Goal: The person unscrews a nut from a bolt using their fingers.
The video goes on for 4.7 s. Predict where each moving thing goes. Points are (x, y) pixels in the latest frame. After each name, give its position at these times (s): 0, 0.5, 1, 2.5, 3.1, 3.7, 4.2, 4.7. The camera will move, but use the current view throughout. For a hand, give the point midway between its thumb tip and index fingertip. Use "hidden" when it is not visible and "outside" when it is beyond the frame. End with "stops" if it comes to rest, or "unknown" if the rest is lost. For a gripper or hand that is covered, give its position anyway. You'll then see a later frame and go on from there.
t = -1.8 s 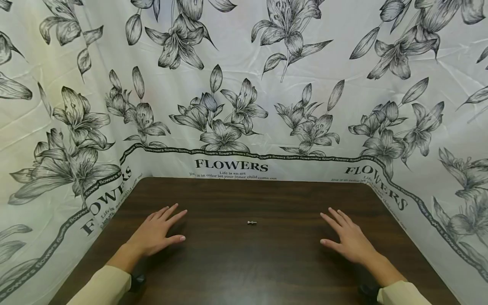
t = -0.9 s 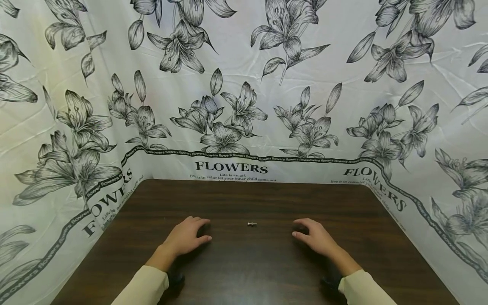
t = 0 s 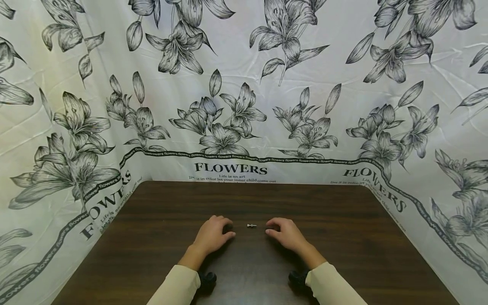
left hand: (228, 231) (240, 228) (246, 228) stops
right hand: (261, 230) (256, 227) (249, 227) stops

